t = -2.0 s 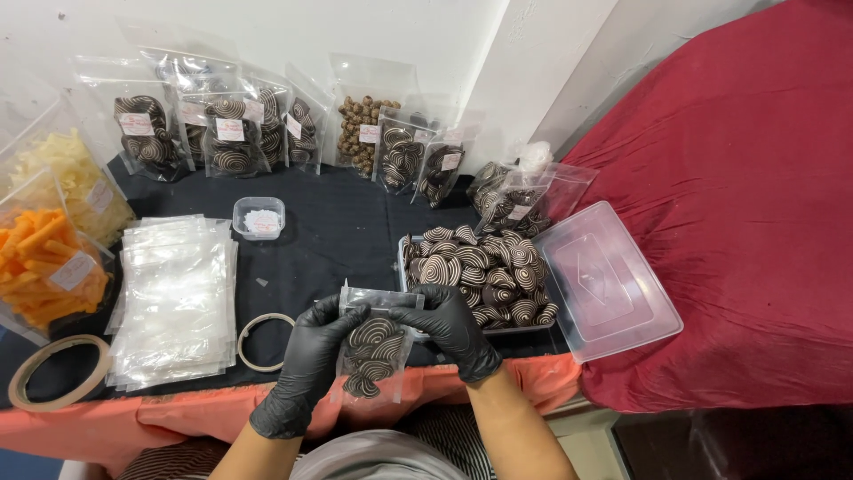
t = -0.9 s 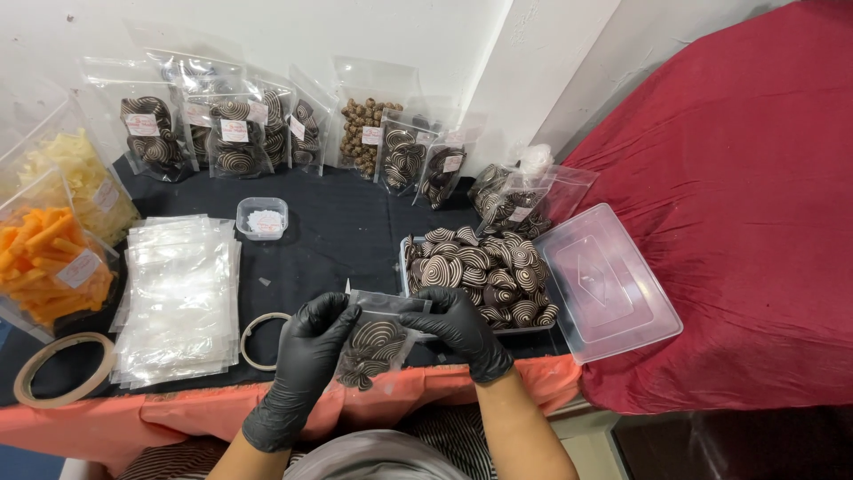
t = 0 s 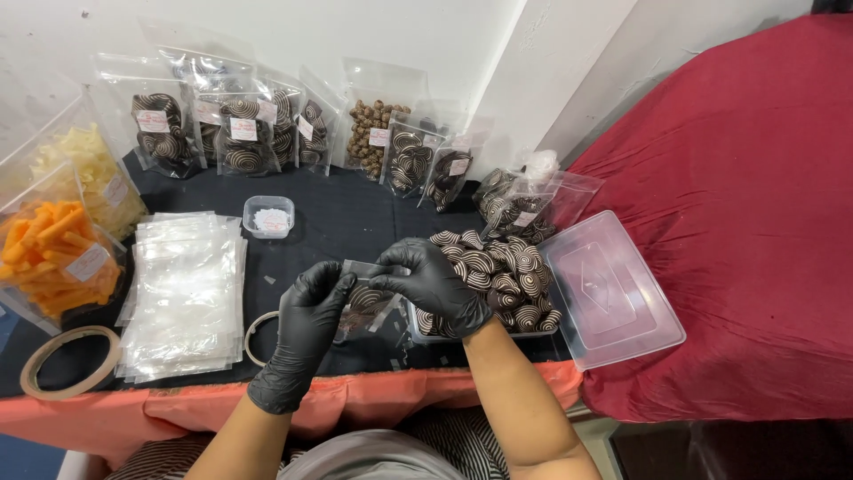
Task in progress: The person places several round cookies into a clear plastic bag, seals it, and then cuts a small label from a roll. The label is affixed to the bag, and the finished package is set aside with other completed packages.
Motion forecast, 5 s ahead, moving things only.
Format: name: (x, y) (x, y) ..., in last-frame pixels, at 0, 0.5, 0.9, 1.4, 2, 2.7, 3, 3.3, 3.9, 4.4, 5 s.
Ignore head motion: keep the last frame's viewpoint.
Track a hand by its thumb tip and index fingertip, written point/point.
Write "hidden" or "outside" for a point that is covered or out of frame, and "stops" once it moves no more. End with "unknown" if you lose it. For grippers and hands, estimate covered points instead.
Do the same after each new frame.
small clear bag of swirl cookies: (365, 297) (342, 288) (326, 258) (351, 245) (324, 256) stops
small white paper label: hidden hidden hidden hidden hidden hidden hidden hidden (269, 214) (285, 202) (300, 284)
left hand: (351, 277)/(350, 272) (331, 269)/(329, 263) (332, 258)/(315, 229) (289, 301)/(280, 283) (289, 347)/(293, 323) (290, 345)/(292, 320) (288, 344)/(290, 320) (291, 343)/(291, 319) (295, 345)/(291, 322) (284, 343)/(286, 319) (292, 290)/(279, 280)
right hand: (366, 284)/(373, 274) (354, 277)/(359, 268) (349, 240)/(356, 230) (384, 194)/(387, 187) (369, 210)/(364, 200) (277, 233)/(271, 215) (276, 230)/(264, 214) (276, 227)/(259, 214) (271, 217)/(267, 213) (294, 205)/(291, 193) (301, 285)/(305, 271)

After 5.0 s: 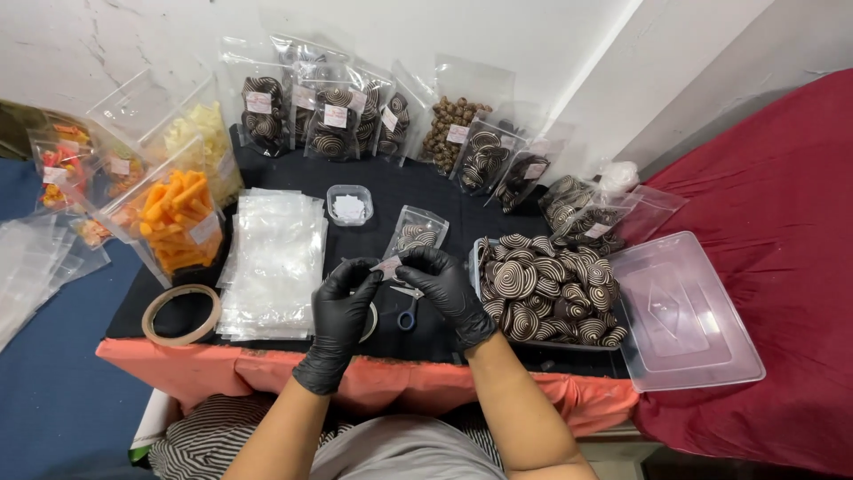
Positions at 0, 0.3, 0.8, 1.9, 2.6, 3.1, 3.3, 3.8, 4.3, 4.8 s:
small white paper label: (388, 268) (391, 278) (372, 281) stops
blue-handled scissors: (411, 305) (411, 305) (411, 305) (411, 305) (411, 305) (426, 307) (412, 302) (408, 304) (401, 291) (404, 287)
left hand: (380, 273)/(370, 262) (378, 283)/(368, 280) (359, 336)/(360, 328) (362, 347)/(359, 339) (375, 341)/(367, 331) (371, 335)/(366, 325) (401, 321)/(398, 319) (415, 305)/(408, 300) (376, 340)/(368, 328) (372, 342)/(368, 329)
right hand: (391, 269)/(395, 256) (394, 275)/(398, 267) (386, 273)/(386, 268) (389, 275)/(383, 268) (449, 274)/(448, 281) (461, 295)/(461, 308) (451, 295)/(441, 282) (403, 340)/(411, 299) (397, 307)/(395, 277) (394, 305)/(399, 284)

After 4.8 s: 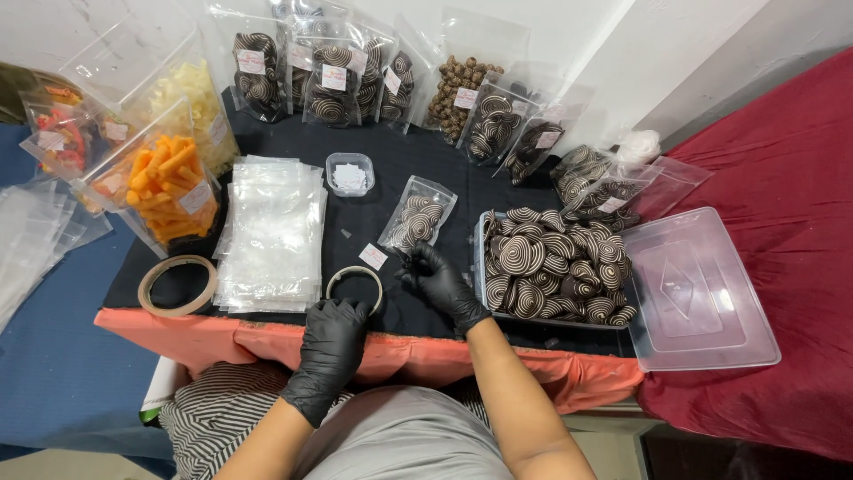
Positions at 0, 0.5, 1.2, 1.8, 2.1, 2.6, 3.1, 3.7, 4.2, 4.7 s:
small white paper label: (373, 256) (373, 256) (373, 256) (373, 256) (376, 256) (381, 256) (403, 270) (396, 272) (405, 274) (405, 274)
blue-handled scissors: (407, 260) (418, 253) (416, 267) (408, 263) (411, 260) (414, 282) (420, 281) (409, 277) (426, 284) (448, 280)
thin white tape roll: (355, 292) (351, 303) (359, 291) (358, 291) (361, 297) (361, 302) (364, 301) (363, 302) (378, 299) (360, 295)
left hand: (373, 316)/(369, 302) (361, 334)/(362, 317) (399, 289)/(400, 270) (412, 275)/(408, 265) (405, 269)/(398, 260) (382, 255)/(369, 256) (398, 266)/(386, 258) (383, 291)/(402, 254) (385, 310)/(390, 274) (372, 284)/(376, 257)
right hand: (396, 278)/(402, 257) (413, 261)/(416, 247) (414, 276)/(412, 256) (422, 276)/(412, 250) (425, 274)/(414, 249) (427, 301)/(416, 273) (435, 301)/(425, 273) (418, 285)/(404, 257) (440, 283)/(433, 258) (426, 286)/(430, 260)

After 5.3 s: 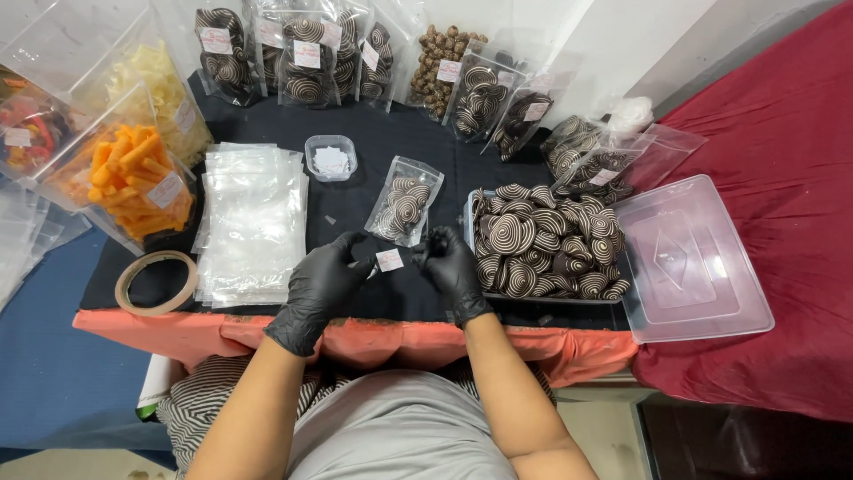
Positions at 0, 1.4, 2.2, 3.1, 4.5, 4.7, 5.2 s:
blue-handled scissors: (422, 251) (414, 236) (408, 237) (409, 236) (398, 257) stops
left hand: (372, 259)/(363, 240) (389, 247)/(372, 236) (387, 238)/(368, 239) (391, 245)/(379, 241) (380, 254)/(368, 245) stops
right hand: (414, 256)/(419, 238) (405, 235)/(418, 226) (399, 237)/(414, 226) (404, 241)/(415, 224) (390, 278)/(394, 254) stops

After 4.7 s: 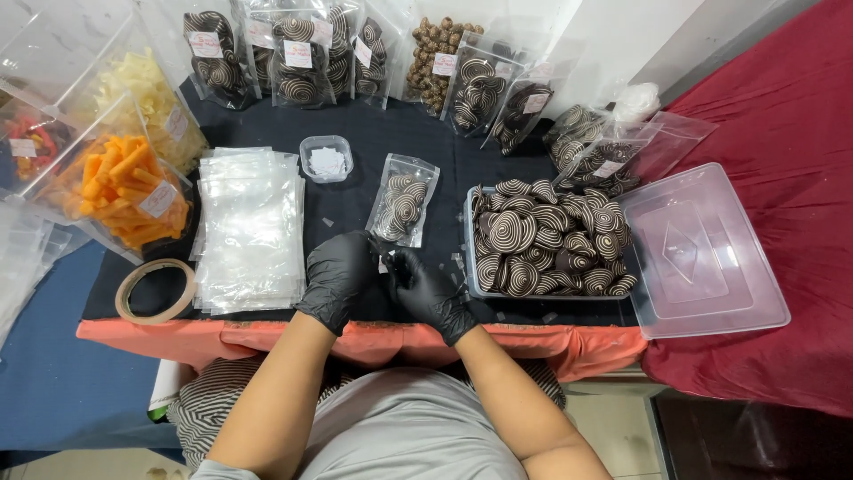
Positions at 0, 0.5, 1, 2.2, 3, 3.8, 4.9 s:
blue-handled scissors: (389, 259) (391, 260) (390, 263) (385, 294) stops
right hand: (392, 287)/(393, 260) (389, 287)/(390, 263) (392, 285)/(393, 263) (378, 285)/(379, 322) (380, 289)/(379, 314) (374, 296)/(377, 315) (373, 299)/(383, 317)

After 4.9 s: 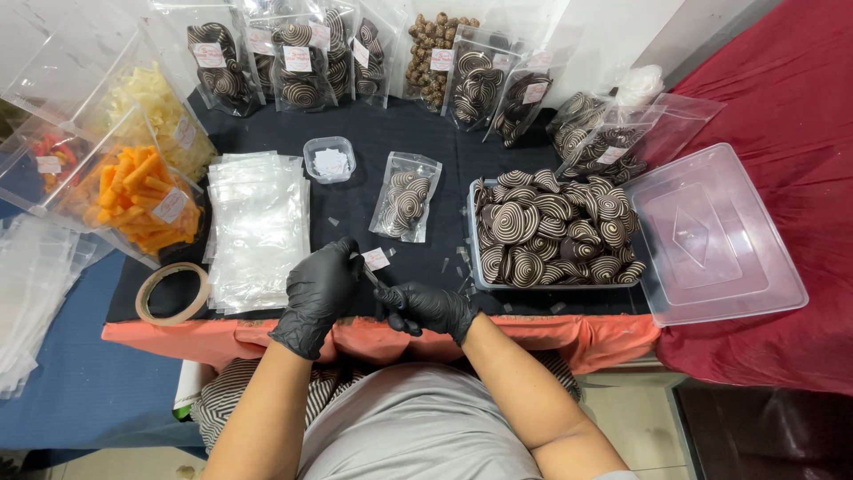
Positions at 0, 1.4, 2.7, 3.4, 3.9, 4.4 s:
small white paper label: (376, 259) (372, 260) (393, 262) (397, 261) stops
blue-handled scissors: (384, 289) (385, 291) (409, 301) stops
thin white tape roll: hidden (341, 274) (364, 279) stops
left hand: (357, 263)/(353, 259) (358, 266)/(353, 259) (379, 280)/(388, 254) (376, 283)/(385, 257) (375, 289)/(385, 256) (369, 289)/(385, 239)
right hand: (377, 295)/(387, 312) (374, 304)/(386, 320) (404, 318)/(403, 326) (416, 314)/(412, 325) (412, 310)/(414, 323) (400, 320)/(419, 333)

